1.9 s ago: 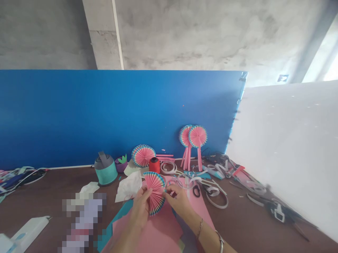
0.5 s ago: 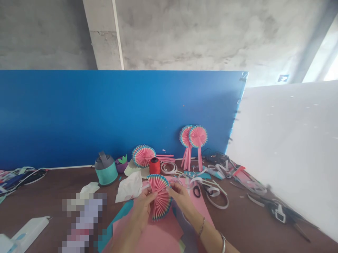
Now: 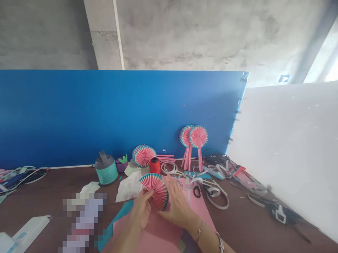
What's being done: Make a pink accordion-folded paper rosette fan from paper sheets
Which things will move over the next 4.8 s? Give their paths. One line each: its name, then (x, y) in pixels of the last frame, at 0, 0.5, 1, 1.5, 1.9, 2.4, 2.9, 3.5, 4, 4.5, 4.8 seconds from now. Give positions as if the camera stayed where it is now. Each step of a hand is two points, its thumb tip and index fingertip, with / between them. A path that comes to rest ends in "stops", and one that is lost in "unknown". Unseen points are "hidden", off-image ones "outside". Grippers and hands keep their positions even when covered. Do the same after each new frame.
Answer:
pink pleated paper rosette with teal rim: (156, 191) (156, 189) (160, 200) (163, 195) (161, 196) (162, 196) (162, 195) (163, 195) stops
left hand: (156, 190)/(153, 188) (160, 197)/(160, 191) (159, 217)/(156, 218) (162, 199)/(162, 190) (161, 197)/(162, 195) (162, 198)/(163, 196) (158, 194)/(160, 195) (161, 197)/(163, 199) (162, 198)/(165, 198) (162, 200)/(164, 196) (160, 196)/(164, 199)
right hand: (160, 208)/(161, 180) (167, 196)/(161, 186) (169, 206)/(153, 198) (168, 196)/(162, 191) (166, 199)/(161, 195) (164, 197)/(164, 201) (167, 197)/(164, 194) (167, 196)/(166, 197) (165, 200)/(167, 202) (167, 200)/(166, 200) (164, 208)/(161, 193)

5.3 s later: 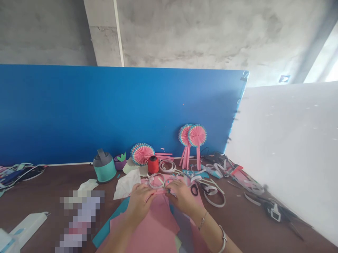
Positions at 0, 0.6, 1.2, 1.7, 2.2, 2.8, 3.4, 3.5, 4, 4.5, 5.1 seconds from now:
pink pleated paper rosette with teal rim: (161, 192) (160, 187) (154, 182) (153, 182) (154, 182) (160, 184) (163, 182) (163, 183) (159, 192) stops
left hand: (155, 193)/(158, 192) (156, 190)/(157, 188) (155, 187)/(154, 187) (153, 185)/(150, 188) (153, 185)/(153, 184) (153, 185)/(153, 190) (163, 195)/(162, 195) (164, 197)/(162, 194) (158, 192)/(154, 179) (154, 186)/(152, 184) (152, 185)/(152, 183)
right hand: (167, 193)/(166, 192) (165, 197)/(162, 176) (166, 186)/(165, 186) (161, 199)/(164, 201) (164, 189)/(161, 184) (167, 184)/(165, 182) (174, 177)/(173, 182) (173, 178)/(172, 181) (165, 194)/(166, 196) (164, 188)/(168, 193) (166, 185)/(166, 187)

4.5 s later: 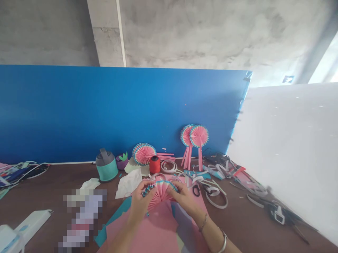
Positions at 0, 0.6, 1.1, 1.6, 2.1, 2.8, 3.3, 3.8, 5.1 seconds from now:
pink pleated paper rosette with teal rim: (160, 192) (160, 191) (160, 194) (160, 194) (160, 194) (160, 195) (160, 193) (160, 192) (159, 182)
left hand: (155, 186)/(154, 183) (154, 185)/(154, 183) (154, 186)/(150, 192) (155, 186)/(152, 186) (154, 186)/(152, 189) (152, 190)/(146, 197) (154, 187)/(149, 192) (151, 182)/(150, 183) (152, 186)/(148, 180)
right hand: (166, 188)/(170, 193) (168, 185)/(168, 187) (167, 187)/(168, 191) (166, 188)/(170, 192) (168, 186)/(170, 191) (165, 189)/(170, 195) (167, 187)/(168, 191) (169, 184)/(168, 185) (161, 193)/(163, 188)

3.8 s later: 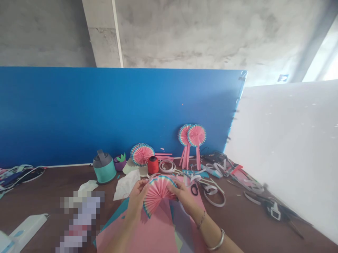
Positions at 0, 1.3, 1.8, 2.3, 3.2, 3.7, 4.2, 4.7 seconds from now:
pink pleated paper rosette with teal rim: (158, 192) (158, 182) (157, 181) (158, 181) (159, 179) (161, 177) (161, 177) (158, 180)
left hand: (149, 182)/(148, 183) (150, 186)/(147, 181) (150, 187)/(145, 179) (157, 191)/(154, 180) (158, 192)/(154, 182) (156, 190)/(153, 184) (151, 184)/(149, 181) (144, 181)/(146, 182)
right hand: (167, 184)/(166, 185) (159, 193)/(161, 188) (160, 195)/(158, 188) (158, 196)/(158, 188) (173, 179)/(173, 184) (174, 178)/(174, 181) (173, 180)/(174, 183) (168, 189)/(167, 185)

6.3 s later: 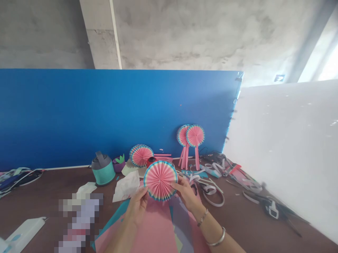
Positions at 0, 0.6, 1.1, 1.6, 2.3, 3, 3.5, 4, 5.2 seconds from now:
right hand: (171, 182)/(169, 179) (168, 184)/(167, 181) (171, 181)/(170, 176) (173, 180)/(172, 174) (177, 179)/(176, 168) (177, 176)/(177, 171) (172, 180)/(172, 177) (163, 189)/(162, 195) (162, 189)/(161, 196)

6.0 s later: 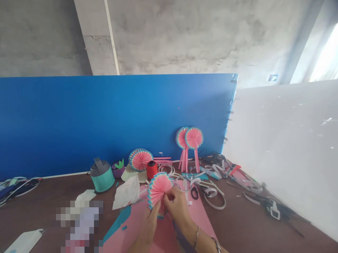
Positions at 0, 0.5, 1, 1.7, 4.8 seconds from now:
pink pleated paper rosette with teal rim: (160, 189) (160, 187) (157, 186) (153, 186) (160, 188)
left hand: (162, 200)/(162, 195) (162, 198)/(161, 194) (159, 196)/(156, 191) (156, 196)/(154, 192) unknown
right hand: (167, 197)/(166, 201) (164, 193)/(162, 198) (164, 197)/(159, 197) (161, 193)/(162, 193) (166, 195)/(165, 199)

